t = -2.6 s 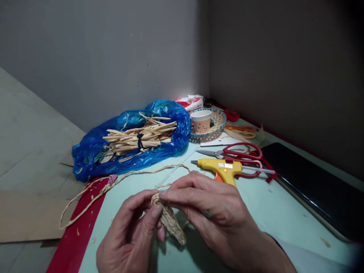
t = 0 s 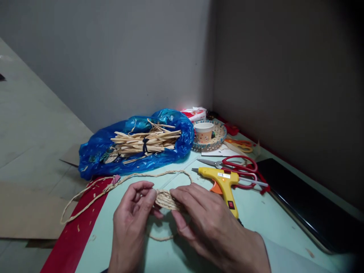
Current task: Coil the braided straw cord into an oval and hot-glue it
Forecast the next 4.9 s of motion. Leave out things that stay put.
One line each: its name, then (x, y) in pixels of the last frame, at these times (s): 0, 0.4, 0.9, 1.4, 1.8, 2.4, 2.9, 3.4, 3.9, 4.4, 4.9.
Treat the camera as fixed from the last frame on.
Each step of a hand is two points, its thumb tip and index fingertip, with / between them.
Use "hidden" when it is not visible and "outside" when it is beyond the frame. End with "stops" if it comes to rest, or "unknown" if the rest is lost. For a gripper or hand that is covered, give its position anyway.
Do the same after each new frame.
coiled braided straw cord: (168, 201) (165, 205) (165, 205) (170, 202) (170, 203) (170, 198) (173, 226) (174, 235) (167, 237) (164, 232) (172, 231)
left hand: (159, 188)/(152, 184) (160, 189)/(153, 182) (158, 187)/(154, 190) (170, 204)/(162, 182) (168, 203)/(160, 183) (157, 188)/(154, 182) (164, 195)/(166, 197) (169, 199)/(163, 192) (165, 193)/(159, 192) (159, 191)/(154, 189) (165, 192)/(161, 186)
right hand: (176, 212)/(167, 200) (173, 212)/(168, 207) (176, 212)/(169, 207) (176, 211)/(168, 199) (176, 211)/(168, 200) (171, 211)/(166, 199) (170, 205)/(170, 211) (173, 211)/(179, 224) (176, 189)/(179, 214) (178, 198)/(177, 209) (182, 185)/(176, 181)

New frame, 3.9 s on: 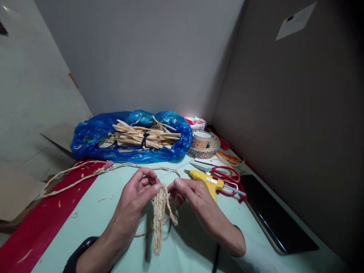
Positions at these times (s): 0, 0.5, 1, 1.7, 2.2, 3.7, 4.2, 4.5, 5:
coiled braided straw cord: (159, 217) (157, 212) (163, 214) (180, 214) (177, 219) hidden hidden outside (90, 144)
left hand: (163, 180)/(157, 179) (159, 177)/(154, 175) (164, 179)/(159, 175) (163, 178)/(158, 184) (163, 177)/(167, 190) unknown
right hand: (174, 178)/(171, 202) (171, 188)/(169, 198) (178, 177)/(174, 174) (172, 184)/(176, 188) (171, 192)/(174, 193) (155, 183)/(149, 166) outside/(118, 259) outside/(72, 246) outside/(138, 244)

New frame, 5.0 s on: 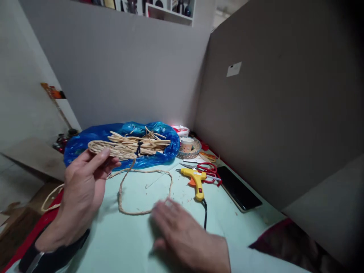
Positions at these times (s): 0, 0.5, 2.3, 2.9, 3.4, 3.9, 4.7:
coiled braided straw cord: (112, 150) (148, 176) (173, 201) (170, 206) (170, 211) (170, 204) (163, 192)
left hand: (110, 148)/(105, 148) (147, 172)/(143, 173) unknown

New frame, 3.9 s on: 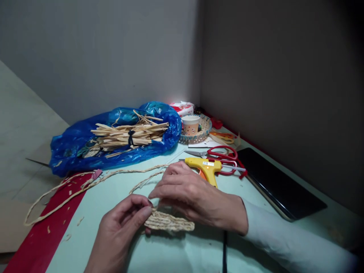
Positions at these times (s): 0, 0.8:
coiled braided straw cord: (167, 222) (154, 205)
left hand: (155, 204)/(150, 209) (146, 197)/(147, 200)

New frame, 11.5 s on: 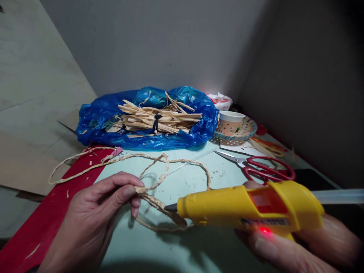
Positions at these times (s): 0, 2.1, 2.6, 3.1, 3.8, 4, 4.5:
coiled braided straw cord: (160, 206) (158, 202) (162, 206) (148, 189) (150, 222) (157, 239) (163, 243)
left hand: (143, 184)/(137, 185) (135, 183)/(132, 181) (140, 183)/(137, 184) (135, 174)/(130, 173) (138, 194)/(141, 193) (148, 202)/(151, 206) (151, 202)/(156, 206)

